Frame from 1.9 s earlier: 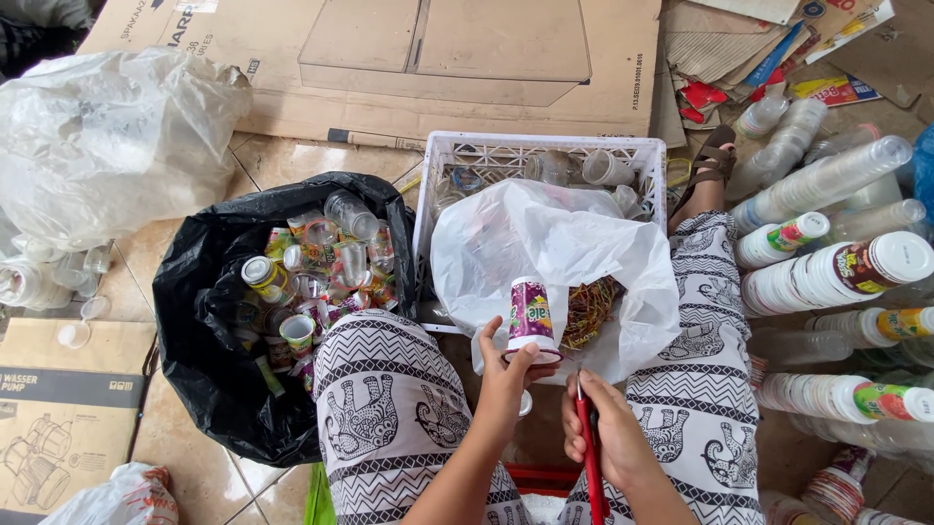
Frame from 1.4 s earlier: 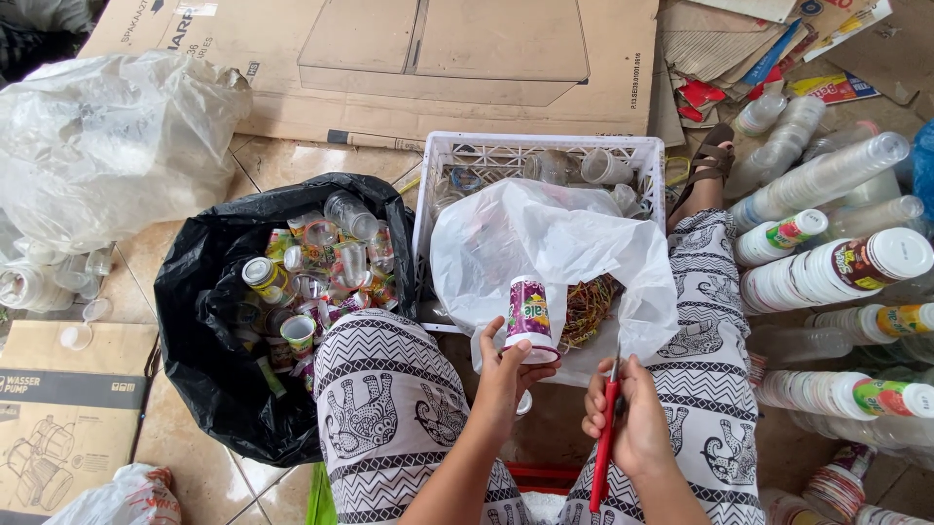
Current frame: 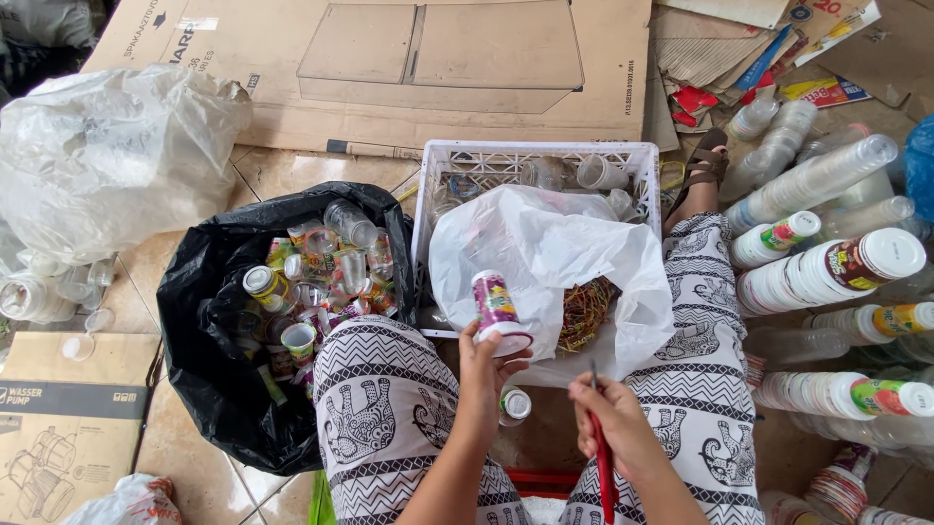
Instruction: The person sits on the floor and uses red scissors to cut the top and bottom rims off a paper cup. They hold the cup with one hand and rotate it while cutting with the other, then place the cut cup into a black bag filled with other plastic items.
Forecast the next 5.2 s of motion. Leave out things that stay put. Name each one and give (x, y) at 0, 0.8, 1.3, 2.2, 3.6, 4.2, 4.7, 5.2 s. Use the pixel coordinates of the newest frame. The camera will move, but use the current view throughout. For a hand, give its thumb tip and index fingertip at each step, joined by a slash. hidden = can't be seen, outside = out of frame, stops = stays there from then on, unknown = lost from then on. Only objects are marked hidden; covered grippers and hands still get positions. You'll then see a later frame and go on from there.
purple and white drink cup: (496, 309) (541, 329) (542, 328) stops
left hand: (496, 339)/(488, 317) (561, 390)/(527, 321) (562, 389)/(532, 323) (560, 380)/(535, 323) (553, 368)/(523, 316) (557, 370)/(520, 317) (554, 362)/(504, 314) (558, 367)/(509, 315)
right hand: (575, 386)/(572, 394) (574, 385)/(566, 394) (593, 376)/(562, 399) (585, 377)/(565, 403) (593, 374)/(568, 398) (586, 375)/(569, 395) (579, 375)/(563, 396) (578, 373)/(561, 389)

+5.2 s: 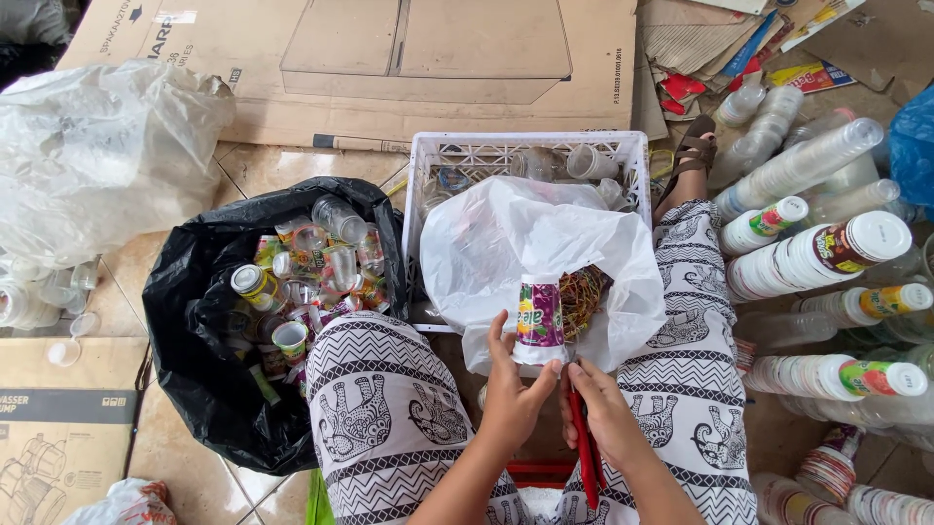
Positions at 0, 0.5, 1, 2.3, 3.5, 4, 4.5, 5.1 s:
left hand: (553, 363)/(502, 312) (551, 360)/(495, 313) (555, 363)/(510, 314) (546, 361)/(503, 312) (534, 354)/(508, 313) (523, 345)/(510, 307) (528, 348)/(493, 313) (529, 351)/(489, 317)

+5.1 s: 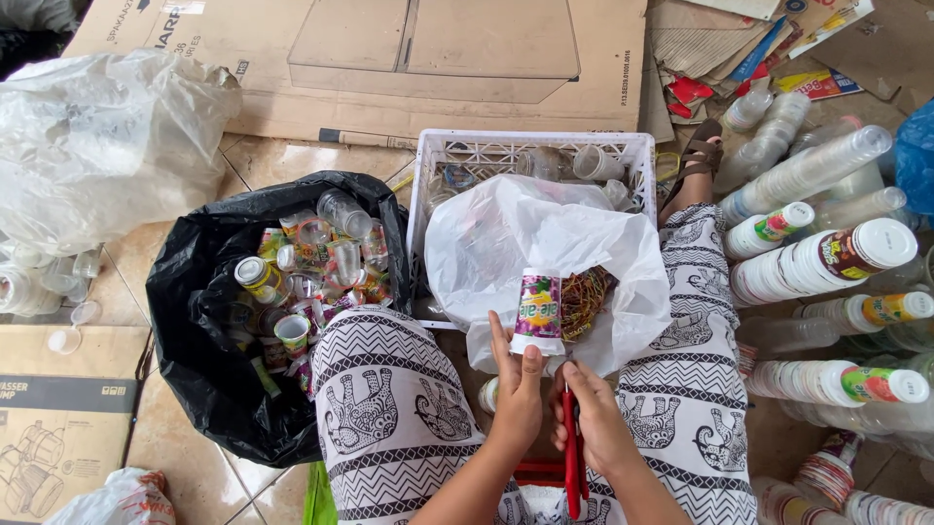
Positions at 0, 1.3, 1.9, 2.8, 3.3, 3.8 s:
left hand: (532, 350)/(491, 316) (543, 350)/(489, 318) (550, 352)/(492, 316) stops
right hand: (568, 367)/(556, 387) (563, 368)/(547, 381) (563, 366)/(542, 379) stops

